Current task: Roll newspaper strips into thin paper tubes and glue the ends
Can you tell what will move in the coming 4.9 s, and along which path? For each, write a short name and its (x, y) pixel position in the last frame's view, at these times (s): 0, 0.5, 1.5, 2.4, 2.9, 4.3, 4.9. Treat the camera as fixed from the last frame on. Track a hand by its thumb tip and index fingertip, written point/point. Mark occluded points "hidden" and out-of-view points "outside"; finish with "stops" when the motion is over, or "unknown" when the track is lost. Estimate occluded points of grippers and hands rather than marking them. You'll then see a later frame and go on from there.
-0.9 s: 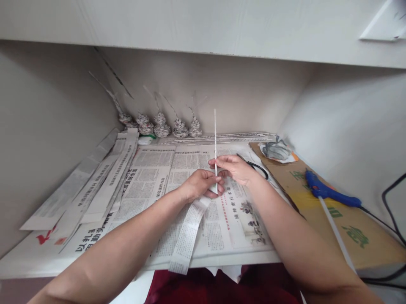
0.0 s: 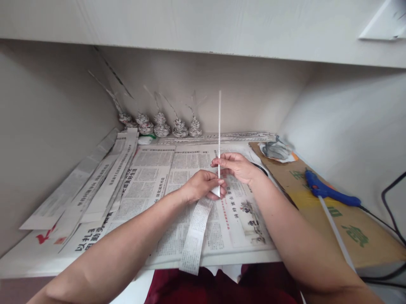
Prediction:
left hand: (228, 181)/(227, 188) (229, 183)/(228, 189) (230, 185)/(229, 191) (230, 184)/(229, 191) (230, 186)/(230, 192) (231, 187)/(231, 194) (233, 189)/(231, 194)

